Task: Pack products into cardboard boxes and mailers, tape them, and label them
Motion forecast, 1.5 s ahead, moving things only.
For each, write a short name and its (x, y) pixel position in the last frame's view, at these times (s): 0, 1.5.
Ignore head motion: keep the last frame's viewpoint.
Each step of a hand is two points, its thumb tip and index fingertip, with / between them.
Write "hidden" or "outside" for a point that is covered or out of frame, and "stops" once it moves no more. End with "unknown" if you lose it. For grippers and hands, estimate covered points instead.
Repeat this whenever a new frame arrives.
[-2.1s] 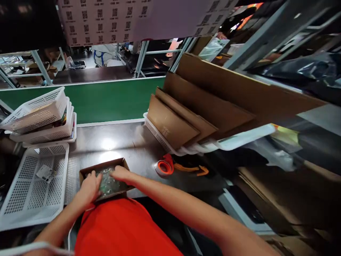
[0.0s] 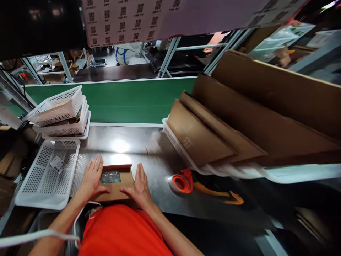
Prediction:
small cardboard box: (113, 184) (128, 183)
orange tape dispenser: (182, 182) (164, 180)
left hand: (109, 192)/(105, 165) (116, 196)/(121, 175)
right hand: (123, 186)/(135, 164) (163, 182)/(159, 170)

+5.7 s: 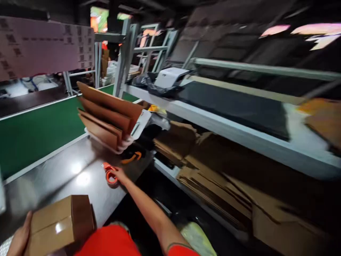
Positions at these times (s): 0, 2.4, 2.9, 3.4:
small cardboard box: (60, 226) (77, 204) (73, 208) (67, 212)
left hand: (41, 212)/(44, 223) (65, 210)/(61, 209) unknown

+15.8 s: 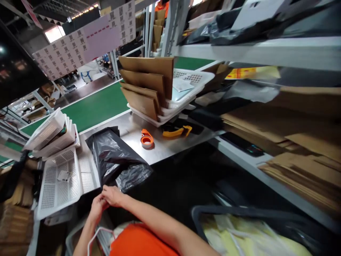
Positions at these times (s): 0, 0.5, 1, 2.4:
black plastic mailer bag: (115, 160) (114, 162) (115, 163) (109, 147)
left hand: (109, 197)/(110, 197) (104, 200)/(105, 197) (95, 188)/(99, 172) (91, 155)/(95, 160)

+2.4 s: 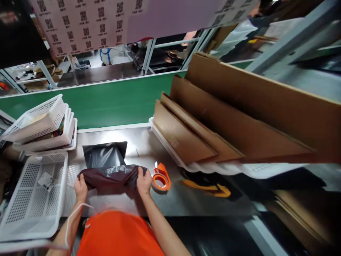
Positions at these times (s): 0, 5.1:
left hand: (82, 173)/(85, 180) (98, 151)/(97, 147)

